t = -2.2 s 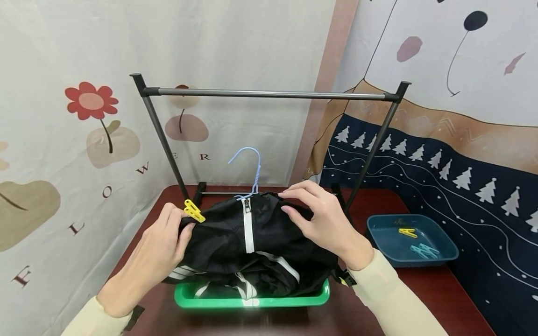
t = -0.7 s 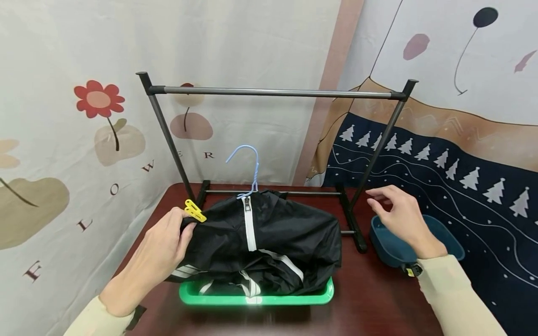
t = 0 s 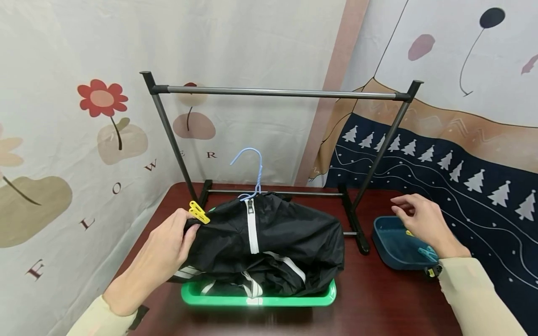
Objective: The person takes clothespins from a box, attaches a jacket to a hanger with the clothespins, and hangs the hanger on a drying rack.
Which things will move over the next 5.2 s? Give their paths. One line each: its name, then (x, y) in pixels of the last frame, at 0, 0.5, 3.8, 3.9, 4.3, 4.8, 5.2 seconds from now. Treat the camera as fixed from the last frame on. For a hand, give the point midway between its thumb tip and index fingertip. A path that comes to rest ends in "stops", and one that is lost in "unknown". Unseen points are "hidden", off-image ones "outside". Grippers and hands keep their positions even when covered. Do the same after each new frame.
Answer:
yellow clothespin: (410, 233) (410, 233) (411, 228) (410, 227) (407, 226) (404, 225) (402, 224)
right hand: (387, 207) (394, 215) (411, 233) (411, 232) (406, 230) (403, 229) (401, 228)

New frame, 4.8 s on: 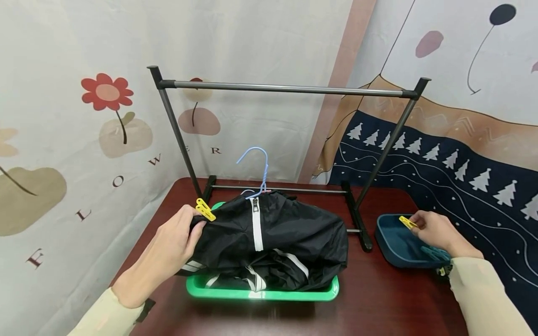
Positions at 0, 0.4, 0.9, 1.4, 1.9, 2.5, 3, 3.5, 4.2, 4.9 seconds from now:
yellow clothespin: (408, 223) (406, 222) (403, 222) (399, 218) (396, 217) (391, 216) (387, 217) (380, 215) (369, 210) (362, 204)
right hand: (407, 227) (404, 226) (401, 226) (397, 224) (392, 222) (387, 221) (381, 220) (375, 218) (364, 212) (359, 207)

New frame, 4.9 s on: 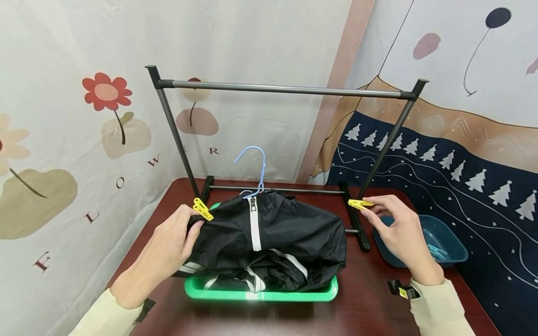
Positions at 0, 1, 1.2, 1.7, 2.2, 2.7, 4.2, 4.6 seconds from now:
yellow clothespin: (360, 204) (349, 200) (347, 200) (339, 200) (326, 200) (323, 199) (319, 204) (318, 206)
right hand: (358, 207) (348, 201) (346, 201) (336, 200) (325, 201) (319, 197) (317, 200) (318, 202)

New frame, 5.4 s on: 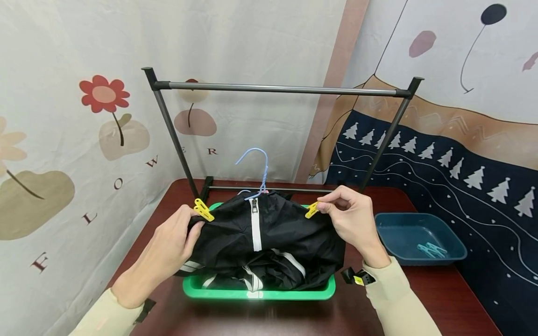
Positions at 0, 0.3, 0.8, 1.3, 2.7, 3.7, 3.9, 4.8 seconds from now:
light blue hanger: (266, 175) (266, 176) (267, 176) (267, 176) (264, 175) (265, 175) (265, 174) (278, 163)
yellow clothespin: (313, 210) (313, 210) (313, 208) (313, 208) (312, 207) (315, 208) (315, 208) (323, 203)
yellow clothespin: (204, 210) (205, 210) (205, 210) (205, 211) (202, 211) (203, 210) (204, 209) (216, 188)
left hand: (194, 220) (194, 222) (195, 222) (194, 223) (190, 223) (193, 222) (192, 222) (182, 207)
right hand: (311, 205) (311, 205) (310, 203) (309, 204) (304, 219) (307, 223) (307, 222) (314, 216)

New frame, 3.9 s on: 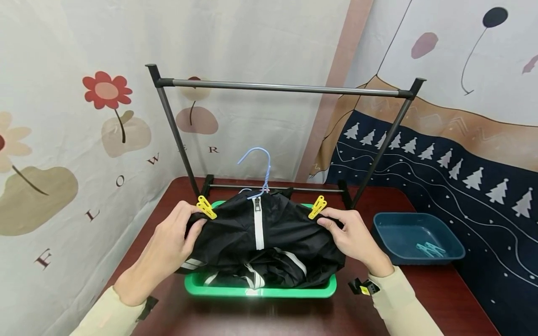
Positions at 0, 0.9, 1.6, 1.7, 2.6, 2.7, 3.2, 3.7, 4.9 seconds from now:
black jacket with white zipper: (266, 238) (263, 233) (266, 225) (268, 223) (273, 222) (274, 222) (274, 222) (266, 223) (261, 220)
light blue hanger: (268, 173) (281, 162) (306, 149) (310, 147) (317, 145) (318, 145) (319, 145) (311, 146) (309, 141)
yellow clothespin: (318, 207) (326, 201) (342, 196) (345, 195) (349, 195) (350, 195) (351, 196) (344, 196) (341, 194)
yellow clothespin: (207, 207) (219, 186) (244, 164) (249, 162) (257, 159) (257, 159) (258, 159) (250, 158) (246, 155)
green plastic basket: (261, 278) (261, 278) (261, 278) (261, 278) (262, 278) (262, 278) (261, 278) (250, 278) (240, 277)
pink patterned cloth: hidden hidden (194, 247) (194, 247) (200, 245) (200, 245) (200, 245) (190, 246) (180, 246)
left hand: (195, 219) (185, 205) (170, 213) (171, 217) (192, 245) (191, 245) (191, 246) (181, 246) (173, 248)
right hand: (309, 221) (316, 215) (331, 209) (333, 209) (338, 209) (338, 209) (339, 210) (332, 211) (328, 208)

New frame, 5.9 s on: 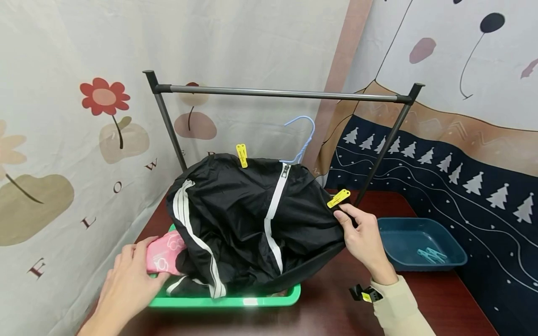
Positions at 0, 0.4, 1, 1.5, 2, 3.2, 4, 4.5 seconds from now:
black jacket with white zipper: (256, 223) (257, 223) (256, 223) (257, 223) (258, 222) (266, 215) stops
yellow clothespin: (242, 156) (244, 154) (244, 154) (244, 154) (246, 153) (251, 148) (250, 152) (247, 156)
left hand: (154, 255) (152, 254) (148, 254) (154, 246) (199, 252) (261, 265) stops

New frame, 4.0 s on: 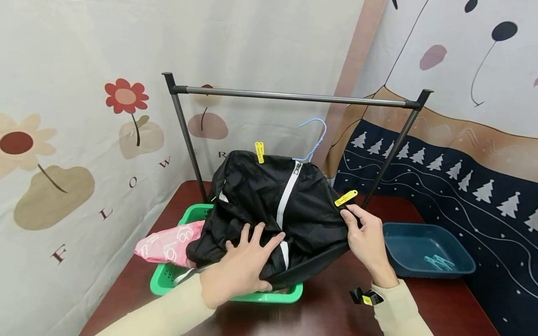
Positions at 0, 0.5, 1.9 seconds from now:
left hand: (271, 261) (268, 260) (257, 220)

